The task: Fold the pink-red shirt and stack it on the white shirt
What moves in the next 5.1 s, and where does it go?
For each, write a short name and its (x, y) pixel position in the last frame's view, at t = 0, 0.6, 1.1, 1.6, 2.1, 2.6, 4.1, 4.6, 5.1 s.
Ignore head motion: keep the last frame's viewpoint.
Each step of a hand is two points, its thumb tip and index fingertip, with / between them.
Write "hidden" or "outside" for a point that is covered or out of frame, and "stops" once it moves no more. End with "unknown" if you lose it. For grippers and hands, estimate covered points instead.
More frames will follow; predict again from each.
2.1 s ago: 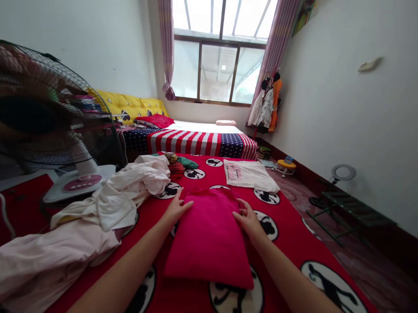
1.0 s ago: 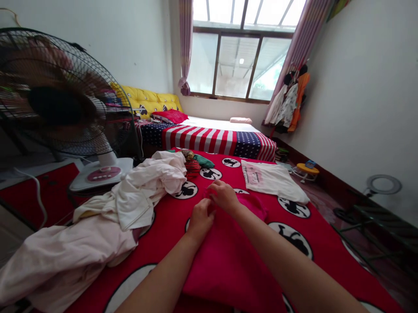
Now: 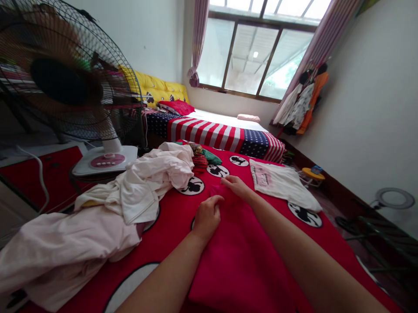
pink-red shirt: (240, 256) (243, 254) (253, 259) (253, 249) (245, 261) (254, 273) hidden hidden (276, 178)
left hand: (217, 206)/(225, 201) (215, 201)/(220, 191) (240, 227)/(239, 210) (251, 262)/(254, 229) (236, 221)/(230, 203) (220, 270)/(220, 235) (240, 212)/(234, 193) (228, 199)/(223, 186) (249, 185)/(248, 169)
right hand: (220, 182)/(221, 186) (250, 196)/(248, 187) (264, 214)/(260, 203) (273, 200)/(271, 201) (257, 242)/(252, 224) (266, 242)/(264, 226) unknown

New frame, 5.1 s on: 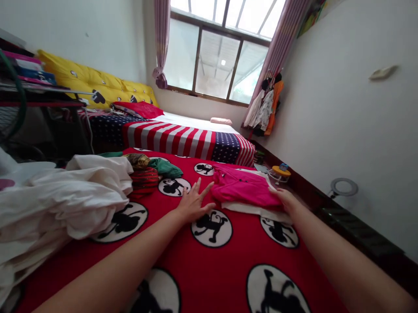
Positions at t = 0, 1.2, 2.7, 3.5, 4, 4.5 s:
pink-red shirt: (245, 188) (258, 202) stops
white T-shirt with blue print: (56, 200) (56, 200) (83, 186) (181, 292) outside outside
left hand: (214, 201)/(213, 180) (187, 279)/(179, 237) (18, 153)/(37, 144) outside/(44, 279) outside unknown
right hand: (267, 183)/(269, 183) outside/(254, 266) outside/(210, 274) outside unknown

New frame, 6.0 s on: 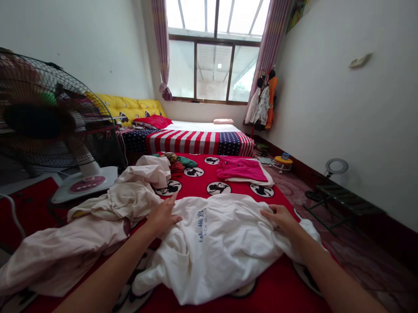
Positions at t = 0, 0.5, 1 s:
white T-shirt with blue print: (222, 243) (233, 218) (227, 189)
left hand: (179, 216)/(181, 199) (130, 192)/(128, 178) (184, 146)/(173, 132)

